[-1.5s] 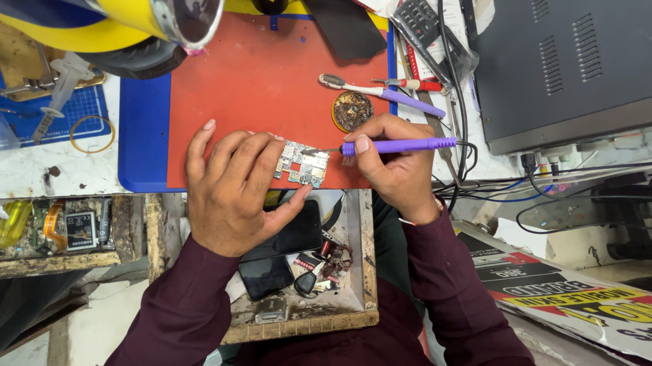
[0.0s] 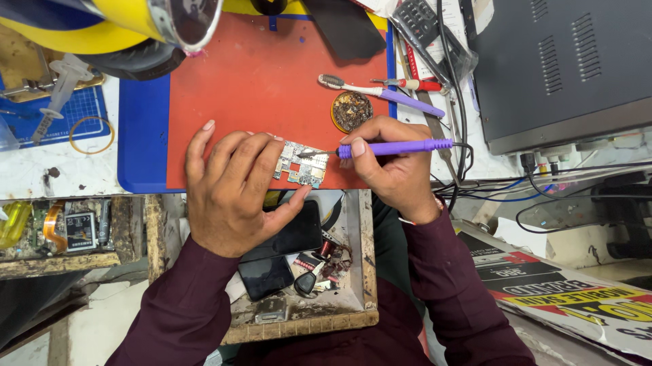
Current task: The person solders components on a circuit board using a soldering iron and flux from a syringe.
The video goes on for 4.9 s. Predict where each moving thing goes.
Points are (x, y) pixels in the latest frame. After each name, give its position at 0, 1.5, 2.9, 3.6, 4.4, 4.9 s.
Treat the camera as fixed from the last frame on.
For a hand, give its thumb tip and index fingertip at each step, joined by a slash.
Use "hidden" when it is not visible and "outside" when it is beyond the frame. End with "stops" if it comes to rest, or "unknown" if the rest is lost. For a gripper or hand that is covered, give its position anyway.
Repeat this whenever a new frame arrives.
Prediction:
purple soldering iron: (382, 148) (388, 146) (367, 161) stops
left hand: (302, 187)/(277, 139) (302, 183)/(266, 149) (298, 183)/(271, 119) stops
right hand: (354, 138)/(350, 144) (365, 134)/(360, 127) (338, 157)/(335, 148) stops

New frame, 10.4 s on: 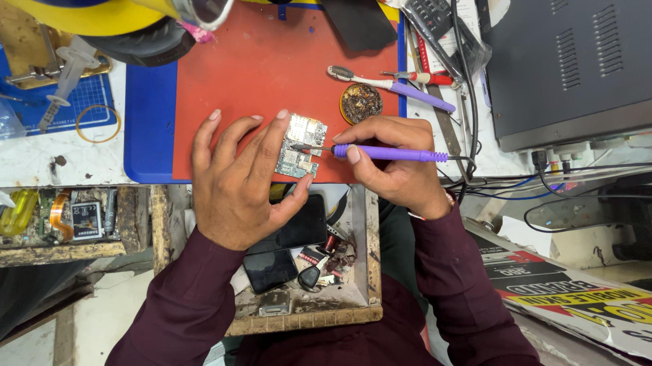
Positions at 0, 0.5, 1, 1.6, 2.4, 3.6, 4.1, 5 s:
purple soldering iron: (377, 153) (379, 151) (377, 151) (372, 158) (372, 159) (395, 151) (396, 173) (392, 183)
small phone circuit board: (301, 147) (301, 148) (301, 148) (300, 147) (299, 148) (299, 152) (299, 167) (294, 167)
left hand: (306, 175)/(283, 110) (306, 175)/(283, 110) (306, 175)/(282, 110) (306, 176)/(282, 111) (305, 175)/(282, 111) (309, 173)/(278, 113) (285, 185)/(280, 121) (316, 189)/(262, 103)
right hand: (348, 150)/(343, 141) (350, 149)/(345, 141) (349, 148)/(345, 141) (347, 156)/(339, 146) (346, 160)/(338, 149) (374, 139)/(366, 131) (382, 160)/(372, 149) (384, 178)/(379, 157)

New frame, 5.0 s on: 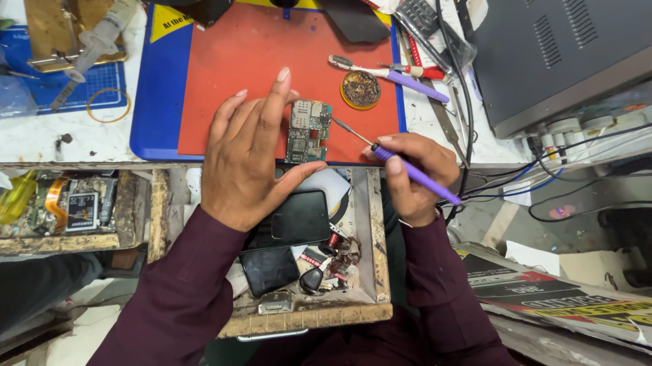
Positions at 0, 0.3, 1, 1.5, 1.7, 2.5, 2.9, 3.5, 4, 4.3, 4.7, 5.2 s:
purple soldering iron: (397, 162) (388, 164) (374, 172) (374, 173) (373, 174) (380, 175) (381, 174) (379, 169) (381, 172) (381, 172) (379, 174) (379, 160)
clear flux syringe: (87, 61) (87, 61) (87, 61) (87, 61) (87, 61) (87, 61) (90, 74) (97, 96) (248, 150) stops
left hand: (324, 169)/(279, 73) (327, 168)/(288, 84) (329, 166)/(303, 101) (331, 168)/(300, 103) (331, 168)/(300, 104) (336, 171)/(288, 105) (182, 103)/(150, 64) (96, 151)/(84, 135) (234, 171)/(232, 141) (235, 172)/(237, 141) stops
right hand: (390, 156)/(385, 139) (373, 164)/(375, 145) (361, 166)/(360, 151) (359, 168)/(357, 152) (360, 168)/(357, 152) (363, 170)/(364, 155) (367, 169)/(367, 154) (364, 166)/(365, 149) (368, 168)/(368, 152) (367, 169)/(366, 152) (363, 170)/(362, 152) (359, 158)/(357, 141)

